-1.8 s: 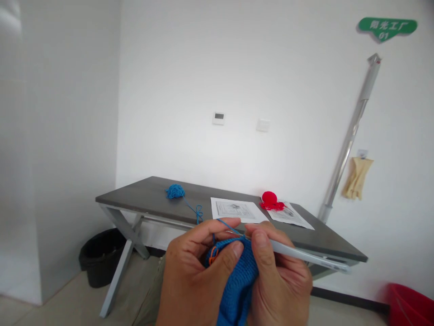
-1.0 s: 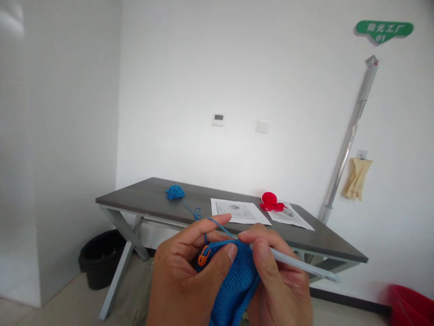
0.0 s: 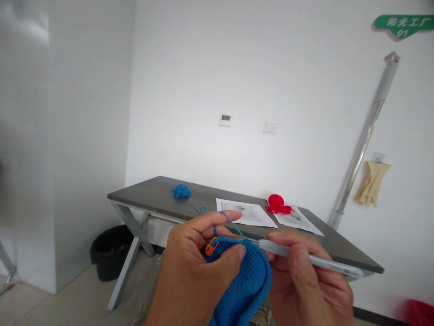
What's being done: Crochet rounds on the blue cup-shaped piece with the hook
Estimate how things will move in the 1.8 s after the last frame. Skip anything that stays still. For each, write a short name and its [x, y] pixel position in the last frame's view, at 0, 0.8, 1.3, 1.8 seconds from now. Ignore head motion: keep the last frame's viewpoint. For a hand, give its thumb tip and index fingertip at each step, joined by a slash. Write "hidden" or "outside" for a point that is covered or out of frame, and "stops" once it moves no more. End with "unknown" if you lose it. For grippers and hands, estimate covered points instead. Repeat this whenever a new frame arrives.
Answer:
grey crochet hook: [297, 255] [316, 263] [321, 268] [327, 274]
left hand: [250, 239]/[241, 214] [241, 230]/[240, 219] [235, 226]/[237, 216] [238, 226]/[237, 213]
right hand: [294, 245]/[278, 241] [303, 249]/[291, 248] unknown

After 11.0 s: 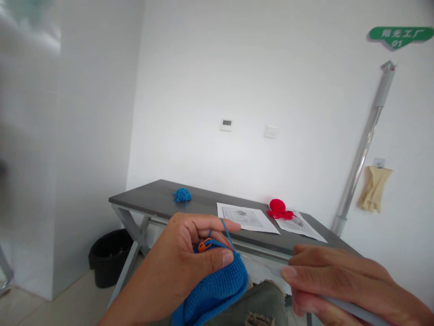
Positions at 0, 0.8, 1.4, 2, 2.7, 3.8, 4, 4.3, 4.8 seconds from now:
blue crocheted cup-shaped piece: [217, 283] [219, 272] [230, 259] [230, 269] [227, 266] [233, 249] [234, 252] [239, 266] [234, 237]
grey crochet hook: hidden [278, 245] [274, 246] [281, 251] [295, 257] [274, 270] [281, 271] [290, 255] [270, 234]
left hand: [241, 252]/[238, 226] [239, 233]/[235, 218] [248, 228]/[239, 210] [249, 234]/[231, 206] [245, 229]/[227, 202] [233, 221]/[224, 199] [237, 220]/[225, 199] [248, 227]/[232, 201] [240, 208]/[229, 194]

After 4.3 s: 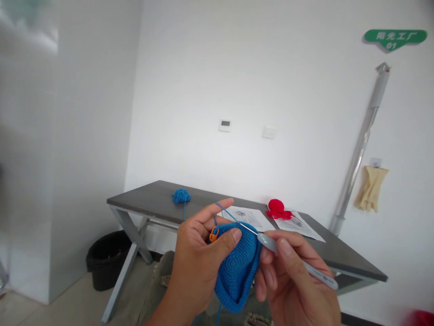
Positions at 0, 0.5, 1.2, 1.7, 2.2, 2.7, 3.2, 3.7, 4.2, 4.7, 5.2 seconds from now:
blue crocheted cup-shaped piece: [237, 266] [233, 238] [235, 242] [236, 239] [241, 237] [237, 252] [232, 241] [229, 245] [228, 245] [227, 243] [226, 242]
grey crochet hook: [288, 254] [269, 235] [283, 242] [283, 250] [269, 264] [288, 252] [266, 260] [276, 258] [279, 268] [279, 262] [287, 268]
left hand: [247, 227]/[231, 202] [239, 209]/[227, 195] [247, 212]/[234, 194] [242, 210]/[232, 193] [243, 214]/[236, 195] [251, 223]/[242, 197] [250, 211]/[239, 195] [252, 221]/[237, 195] [249, 224]/[236, 196] [240, 220]/[235, 198] [241, 221]/[241, 211]
right hand: [282, 245]/[271, 238] [260, 224]/[256, 217] [272, 233]/[267, 225] [264, 238]/[261, 230] [253, 244]/[250, 233] [276, 237]/[268, 230] [252, 246]/[252, 231] [261, 247]/[258, 236] [270, 253]/[257, 244] [278, 272]/[254, 253] [274, 258]/[261, 247]

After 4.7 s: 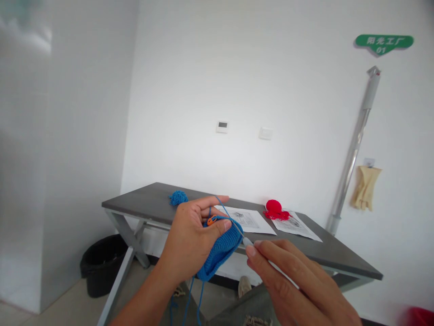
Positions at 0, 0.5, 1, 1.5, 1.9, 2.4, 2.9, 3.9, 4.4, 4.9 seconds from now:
blue crocheted cup-shaped piece: [221, 246] [220, 245] [221, 241] [231, 234] [225, 239] [225, 241] [227, 245] outside outside hidden
grey crochet hook: [271, 264] [280, 270] [262, 232] [256, 251] [251, 254] [254, 259] [259, 267] hidden hidden hidden
left hand: [234, 223]/[229, 200] [235, 224]/[236, 213] [236, 222]/[234, 202] [242, 218]/[236, 200] [242, 214]/[234, 201] [244, 218]/[235, 204] [244, 218]/[238, 206] [273, 317]/[248, 247] unknown
right hand: [271, 275]/[247, 256] [268, 260]/[254, 250] [260, 222]/[254, 225] [242, 233]/[238, 224] [240, 245]/[242, 226] [243, 247]/[240, 231] [245, 252]/[245, 234] outside unknown

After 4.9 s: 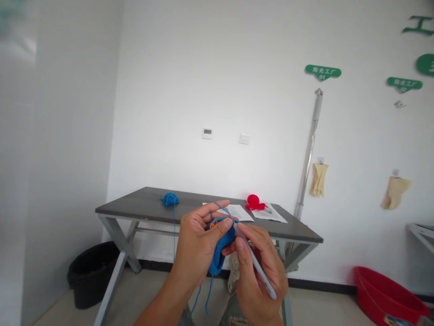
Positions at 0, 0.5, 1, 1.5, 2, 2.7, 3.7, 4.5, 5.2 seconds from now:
blue crocheted cup-shaped piece: [222, 243] [213, 262] [210, 270] [216, 264] [212, 271] [195, 293] [202, 235] [202, 242] [192, 251]
grey crochet hook: [252, 255] [253, 280] [269, 288] [271, 312] [280, 304] outside [264, 242] [277, 259] [297, 274]
left hand: [235, 214]/[229, 202] [232, 228]/[224, 207] [236, 232]/[219, 197] [240, 227]/[214, 185] [233, 232]/[209, 185] [224, 253]/[206, 191] [228, 210]/[215, 172] [234, 217]/[214, 174] [220, 233]/[221, 193]
right hand: [239, 243]/[236, 228] [237, 260]/[235, 244] [247, 267]/[247, 252] [242, 275]/[241, 267] [261, 280]/[250, 257] [229, 305]/[234, 292] [247, 232]/[242, 223] [258, 248]/[249, 240] [271, 265]/[253, 259]

